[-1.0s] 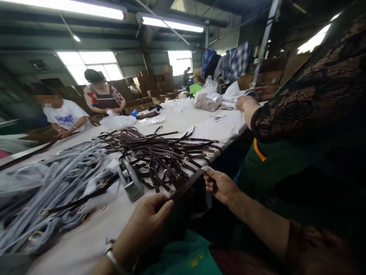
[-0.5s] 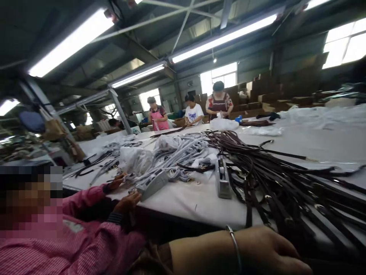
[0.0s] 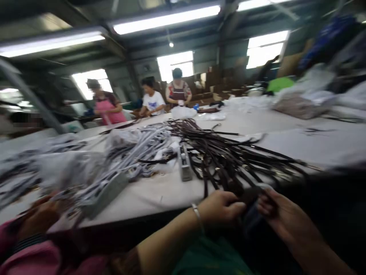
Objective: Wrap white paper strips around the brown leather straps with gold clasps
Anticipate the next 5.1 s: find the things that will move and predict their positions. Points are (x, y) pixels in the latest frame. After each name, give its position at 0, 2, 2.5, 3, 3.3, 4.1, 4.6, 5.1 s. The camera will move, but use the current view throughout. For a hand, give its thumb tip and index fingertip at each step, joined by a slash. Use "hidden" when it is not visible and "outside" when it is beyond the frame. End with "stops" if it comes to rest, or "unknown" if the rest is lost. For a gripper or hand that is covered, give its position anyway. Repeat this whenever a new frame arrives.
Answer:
brown leather strap with gold clasps: (249, 196) hidden hidden (194, 216) (212, 208) (220, 212) (218, 220) (223, 219)
white translucent paper strip: (254, 210) (246, 192) (241, 200) (237, 207) (241, 224) (226, 201) (222, 204) (228, 203)
left hand: (247, 211)/(243, 219) (265, 200)/(249, 210) unknown
right hand: (258, 185)/(263, 191) (246, 184)/(250, 196) (236, 192)/(244, 200) (235, 198)/(243, 212) (226, 197)/(232, 208) (230, 204)/(232, 210) (228, 206)/(228, 212) (231, 200)/(233, 207)

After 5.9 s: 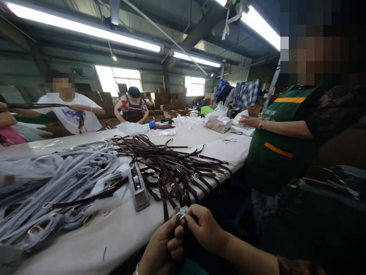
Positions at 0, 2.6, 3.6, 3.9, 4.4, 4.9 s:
brown leather strap with gold clasps: (180, 221) (181, 225) (188, 225) (186, 222) (182, 227) (191, 191)
white translucent paper strip: (184, 211) (193, 199) (190, 203) (190, 203) (189, 204) (217, 206)
left hand: (179, 213)/(182, 222) (186, 226)/(184, 227) (180, 235)/(184, 215) (179, 236)/(185, 219) (180, 217)/(178, 232) (177, 211)/(180, 191)
right hand: (188, 213)/(191, 220) (186, 221)/(190, 227) (192, 207)/(192, 213) (189, 211)/(192, 221) (191, 216)/(192, 225) (219, 174)/(219, 181)

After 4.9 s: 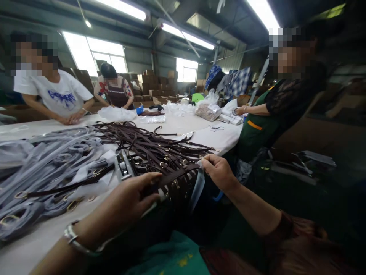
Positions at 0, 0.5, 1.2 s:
brown leather strap with gold clasps: (174, 176) (205, 133) (194, 130)
white translucent paper strip: (198, 187) (206, 187) (200, 185)
left hand: (159, 194)/(163, 176) (203, 119)/(198, 119) (192, 120)/(191, 125)
right hand: (202, 160)/(201, 166) (206, 143)/(206, 149) (198, 129)/(199, 136)

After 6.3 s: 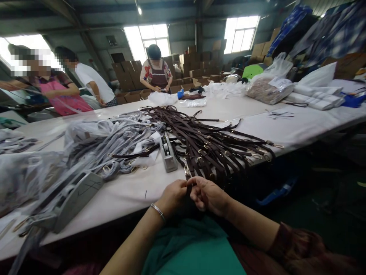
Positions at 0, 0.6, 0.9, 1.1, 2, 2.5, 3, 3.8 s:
brown leather strap with gold clasps: (189, 186) (179, 185) (169, 206) (168, 205) (185, 208) (184, 212) (188, 211) (164, 209)
white translucent paper strip: hidden hidden hidden hidden (142, 161) (142, 161) (146, 155) (143, 188)
right hand: (197, 176)/(190, 184) (177, 201)/(174, 208) (168, 201)/(162, 216) (165, 219)/(164, 222) (184, 214)/(180, 215) (181, 218)/(178, 218) (184, 219)/(181, 219) (169, 197)/(162, 207)

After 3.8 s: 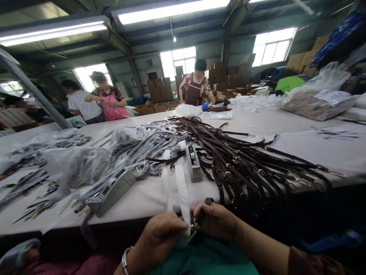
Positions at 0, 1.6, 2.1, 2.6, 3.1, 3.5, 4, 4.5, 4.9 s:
brown leather strap with gold clasps: (201, 216) (219, 219) (234, 219) (250, 218) (265, 218) (216, 211) (228, 216) (240, 215) (221, 220)
white translucent paper strip: (182, 191) (197, 236) (243, 184) (217, 181) (251, 233) (229, 246) (201, 219) (186, 204) (191, 205)
left hand: (177, 232)/(183, 227) (189, 235)/(189, 220) (152, 170)/(154, 169) (134, 174)/(135, 179) (195, 223)/(193, 224) (220, 233)/(219, 217) (190, 206)/(195, 209) (178, 194)/(186, 191) (177, 184)/(185, 180)
right hand: (206, 205)/(198, 214) (221, 233)/(221, 255) unknown

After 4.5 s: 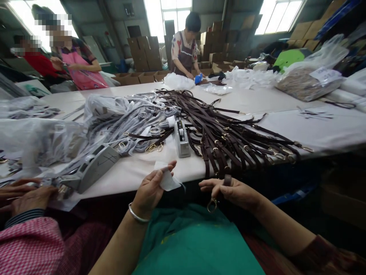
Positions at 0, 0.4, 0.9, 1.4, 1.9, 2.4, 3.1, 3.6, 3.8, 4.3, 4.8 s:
brown leather strap with gold clasps: (223, 187) (204, 193) (225, 184) (222, 188) (210, 171) (197, 175) (212, 186) (211, 187) (213, 184) (208, 183) (191, 180)
white translucent paper strip: (169, 180) (174, 182) (172, 180) (196, 180) (207, 187) (201, 189) (183, 181) (184, 178) (185, 177) (187, 174) (168, 176)
left hand: (162, 170)/(170, 167) (160, 161)/(169, 157) (152, 156)/(158, 151) (186, 186)/(188, 194) (190, 192)/(186, 218) (200, 186)/(195, 193) (177, 170)/(178, 176) (180, 170)/(183, 174) (182, 171)/(186, 174) (189, 173)/(191, 178) (176, 172)/(177, 175)
right hand: (219, 188)/(213, 197) (196, 214)/(191, 216) (213, 192)/(206, 195) (218, 189)/(210, 196) (217, 158)/(203, 164) (201, 164)/(190, 168) (199, 191)/(196, 184) (198, 188)/(192, 182) (199, 182)/(195, 177) (194, 183)/(189, 176) (203, 185)/(206, 190)

